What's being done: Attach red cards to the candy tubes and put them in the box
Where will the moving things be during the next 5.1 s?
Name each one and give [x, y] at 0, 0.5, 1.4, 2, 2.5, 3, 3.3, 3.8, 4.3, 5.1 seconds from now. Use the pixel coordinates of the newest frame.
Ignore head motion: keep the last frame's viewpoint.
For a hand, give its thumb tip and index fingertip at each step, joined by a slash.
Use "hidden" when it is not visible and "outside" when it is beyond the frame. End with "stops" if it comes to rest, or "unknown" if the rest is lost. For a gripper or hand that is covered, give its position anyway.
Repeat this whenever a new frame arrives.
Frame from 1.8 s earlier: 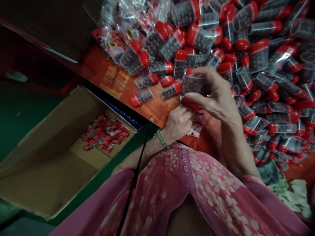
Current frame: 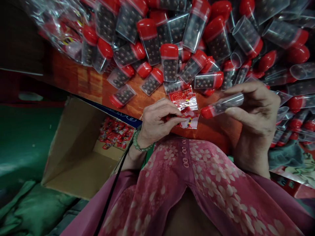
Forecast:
clear candy tube with red cap: [222, 106] [224, 108] [196, 116] [194, 117] [192, 115] [191, 112] [190, 110] [181, 103] [177, 99] [172, 97]
red printed card sleeve with barcode: hidden hidden [171, 120] [170, 120] [172, 120] [173, 114] [169, 113] [159, 90] [156, 84] [153, 75]
left hand: [188, 119]/[182, 117] [175, 110]/[178, 108] [183, 121]/[180, 119] [184, 124]/[182, 120] [190, 124]/[188, 123] [158, 104]/[174, 90] [123, 94]/[165, 83] [174, 100]/[179, 103] [168, 92]/[179, 90] [168, 86]/[179, 87]
right hand: [220, 112]/[225, 93] [226, 111]/[233, 88] [197, 121]/[197, 108] [193, 123]/[189, 110] [191, 118]/[188, 107] [190, 115]/[193, 105] [193, 109]/[195, 102] [186, 108]/[183, 102] [183, 108]/[180, 105] [175, 108]/[175, 105]

